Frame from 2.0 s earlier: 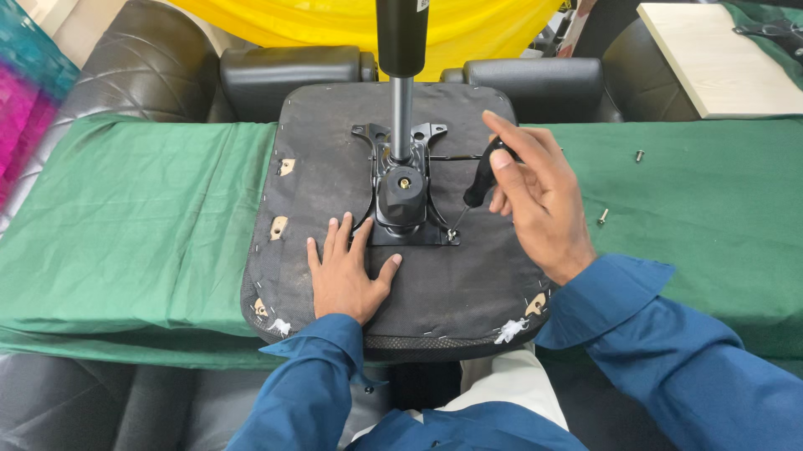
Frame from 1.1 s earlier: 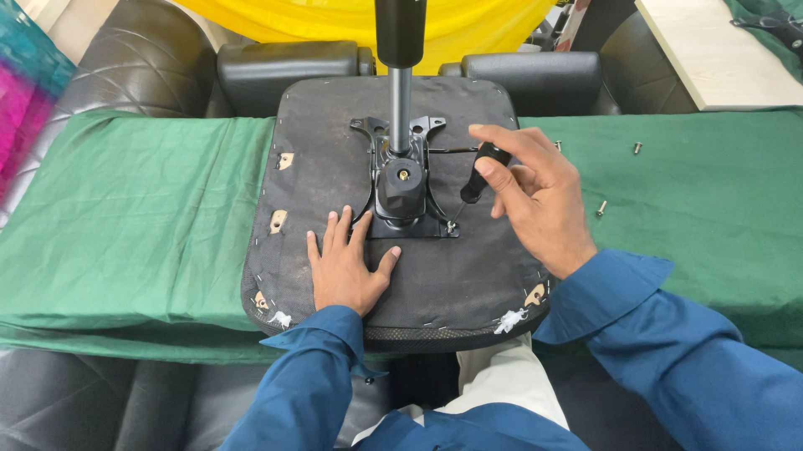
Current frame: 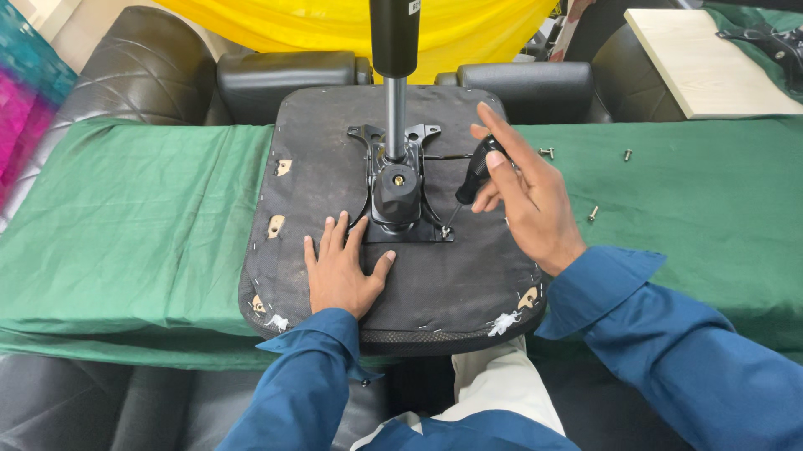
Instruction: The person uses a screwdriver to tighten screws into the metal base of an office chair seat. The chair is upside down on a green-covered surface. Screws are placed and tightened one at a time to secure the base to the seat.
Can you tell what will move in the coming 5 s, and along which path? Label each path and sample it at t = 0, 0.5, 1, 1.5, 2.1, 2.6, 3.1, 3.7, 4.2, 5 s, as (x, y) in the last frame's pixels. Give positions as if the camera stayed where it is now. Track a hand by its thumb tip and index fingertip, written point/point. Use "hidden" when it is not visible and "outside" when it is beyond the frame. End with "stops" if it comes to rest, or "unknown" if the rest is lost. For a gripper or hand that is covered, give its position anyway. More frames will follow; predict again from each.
left hand: (392, 256)/(362, 217) (392, 256)/(362, 218) (391, 258)/(362, 219) (446, 266)/(432, 231) (453, 266)/(444, 228) stops
right hand: (492, 158)/(483, 113) (485, 154)/(470, 109) (487, 151)/(472, 112) (487, 151)/(473, 118) (497, 153)/(485, 110) (494, 166)/(487, 117) (487, 160)/(476, 126) (478, 152)/(471, 131) (496, 157)/(487, 110) (505, 154)/(497, 104)

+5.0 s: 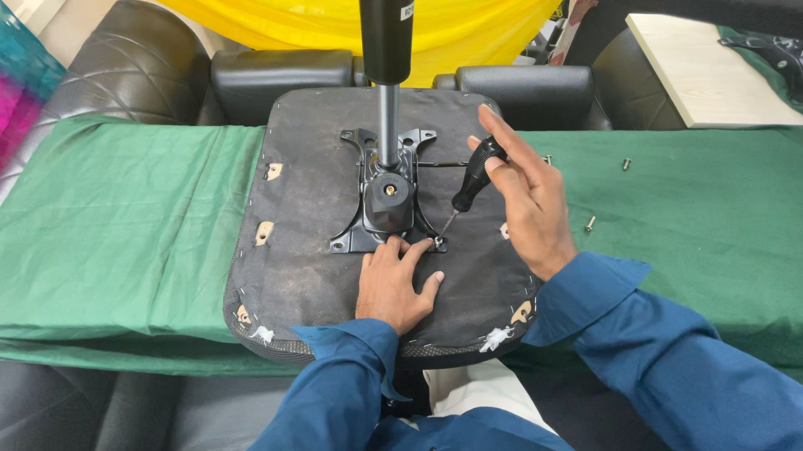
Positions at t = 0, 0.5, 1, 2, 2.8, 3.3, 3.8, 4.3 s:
black-handled screwdriver: (468, 192) (466, 200) (455, 195) (457, 199) (457, 198) (448, 200) (454, 198) (456, 205)
left hand: (439, 278)/(428, 242) (439, 279)/(430, 243) (434, 277)/(426, 242) (422, 272)/(412, 238) stops
right hand: (493, 166)/(485, 114) (463, 176)/(459, 153) (464, 168)/(455, 138) (464, 166)/(455, 142) (466, 158)/(456, 138) (447, 168)/(441, 149) (472, 169)/(467, 126) (478, 183)/(462, 144)

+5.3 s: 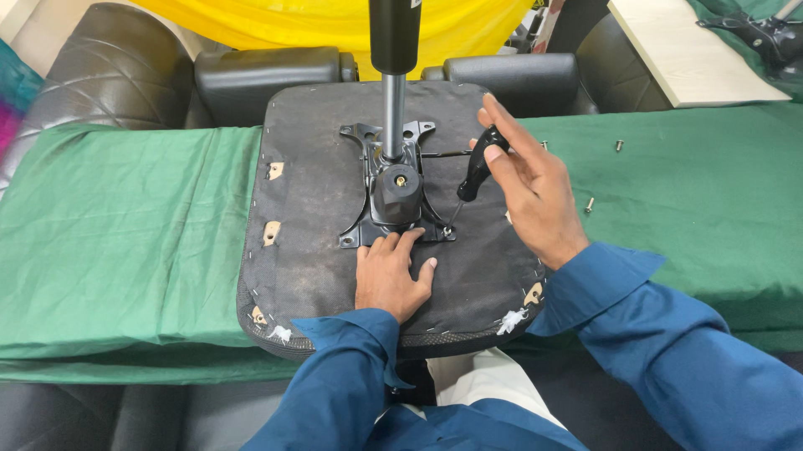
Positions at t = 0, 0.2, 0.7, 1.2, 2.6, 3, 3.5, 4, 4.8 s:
right hand: (491, 154)/(489, 102) (472, 163)/(469, 129) (495, 156)/(482, 115) (503, 164)/(483, 126) (497, 160)/(498, 106) (481, 158)/(485, 130) (484, 158)/(484, 124) (496, 161)/(493, 115) (477, 159)/(479, 120)

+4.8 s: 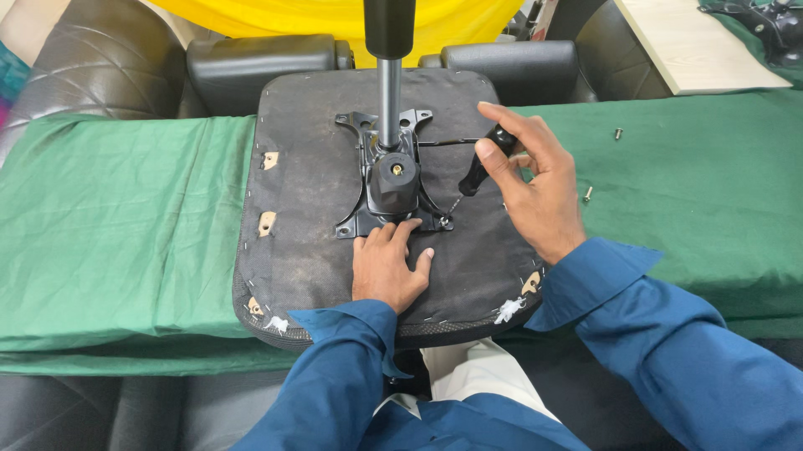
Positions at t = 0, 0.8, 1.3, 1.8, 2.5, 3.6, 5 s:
right hand: (478, 147)/(481, 107) (499, 142)/(492, 96) (492, 143)/(487, 111) (478, 144)/(480, 123) (470, 145)/(471, 122) (497, 143)/(499, 97) (476, 150)/(479, 112)

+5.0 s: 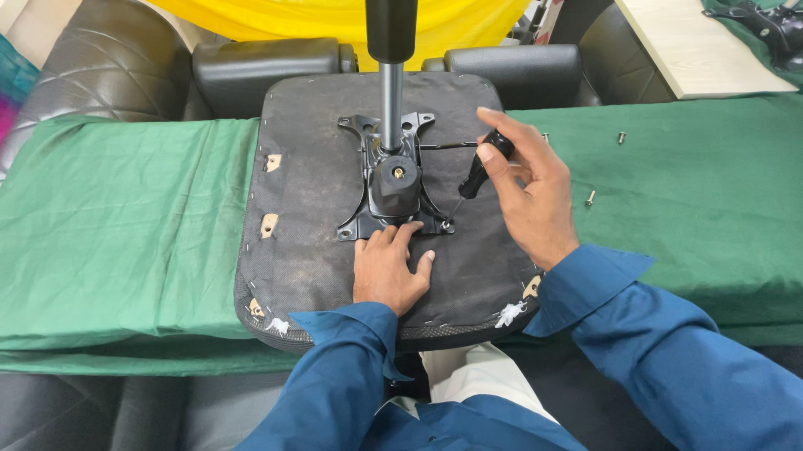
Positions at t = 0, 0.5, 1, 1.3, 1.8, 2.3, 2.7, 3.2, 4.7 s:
right hand: (480, 152)/(482, 114) (502, 146)/(500, 100) (504, 145)/(492, 109) (493, 148)/(492, 113) (510, 153)/(498, 104) (489, 146)/(486, 111) (486, 148)/(486, 115) (498, 145)/(499, 96) (495, 152)/(485, 114)

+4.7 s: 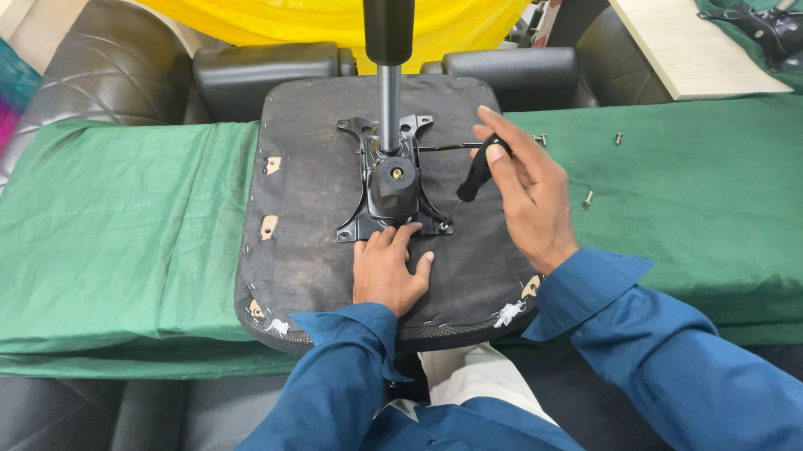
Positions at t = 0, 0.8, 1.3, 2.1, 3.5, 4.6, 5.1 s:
right hand: (492, 152)/(481, 115) (480, 157)/(481, 115) (495, 149)/(493, 102) (484, 152)/(486, 111) (479, 154)/(482, 119) (495, 152)/(495, 105) (505, 152)/(504, 101)

